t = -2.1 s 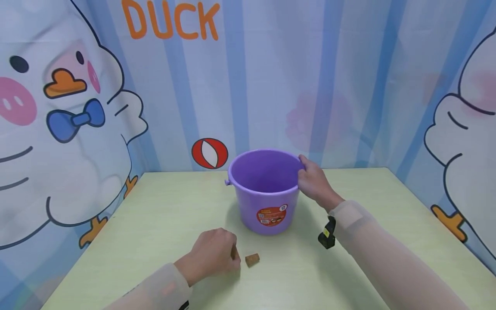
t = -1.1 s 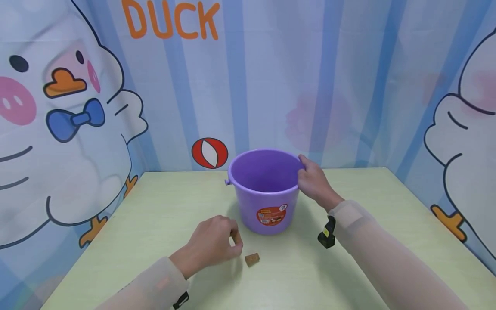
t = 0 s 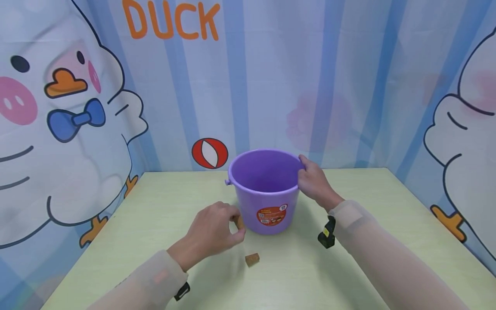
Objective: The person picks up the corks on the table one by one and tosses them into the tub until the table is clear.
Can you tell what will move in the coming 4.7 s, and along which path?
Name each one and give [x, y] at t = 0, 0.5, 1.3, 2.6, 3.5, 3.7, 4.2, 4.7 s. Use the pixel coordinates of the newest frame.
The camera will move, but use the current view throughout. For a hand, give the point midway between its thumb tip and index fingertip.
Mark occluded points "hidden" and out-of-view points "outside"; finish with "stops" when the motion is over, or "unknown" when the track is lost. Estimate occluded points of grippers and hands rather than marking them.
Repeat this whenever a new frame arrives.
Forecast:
small brown cork: [239, 223] [239, 214] [241, 202] [250, 183] [253, 177] [254, 176] [255, 177] hidden
left hand: [241, 223] [241, 215] [243, 204] [250, 186] [254, 180] [255, 180] [255, 181] [258, 172]

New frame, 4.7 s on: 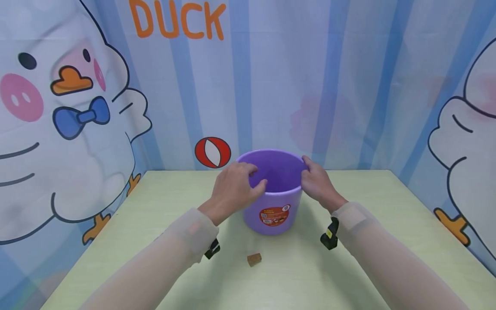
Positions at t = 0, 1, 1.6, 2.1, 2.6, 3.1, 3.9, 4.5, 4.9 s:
left hand: [260, 175] [260, 180] [261, 188] [261, 197] [260, 209] [259, 217] [259, 228] [258, 238] [254, 245]

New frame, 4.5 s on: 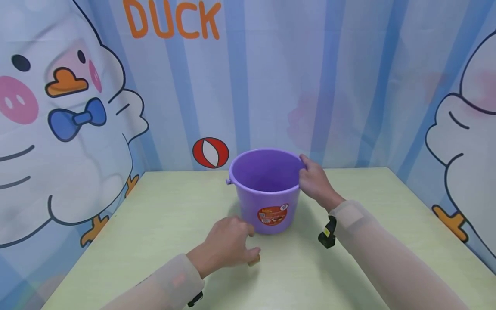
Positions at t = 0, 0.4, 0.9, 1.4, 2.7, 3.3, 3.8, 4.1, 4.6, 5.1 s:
small brown cork: [253, 260] [253, 260] [253, 260] [253, 260] [254, 253] [254, 245] [253, 239] [253, 236] [253, 231] [253, 227]
left hand: [255, 238] [251, 246] [250, 248] [250, 250] [251, 249] [254, 243] [254, 238] [254, 234] [253, 231] [254, 226]

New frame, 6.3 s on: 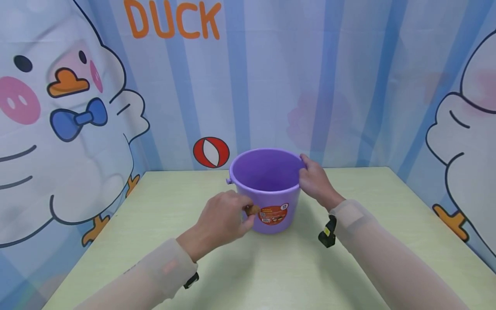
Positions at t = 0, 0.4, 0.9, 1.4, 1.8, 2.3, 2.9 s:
small brown cork: [253, 210] [253, 203] [252, 196] [253, 188] [254, 183] [256, 178] hidden
left hand: [252, 211] [252, 204] [251, 198] [252, 191] [253, 186] [256, 181] unknown

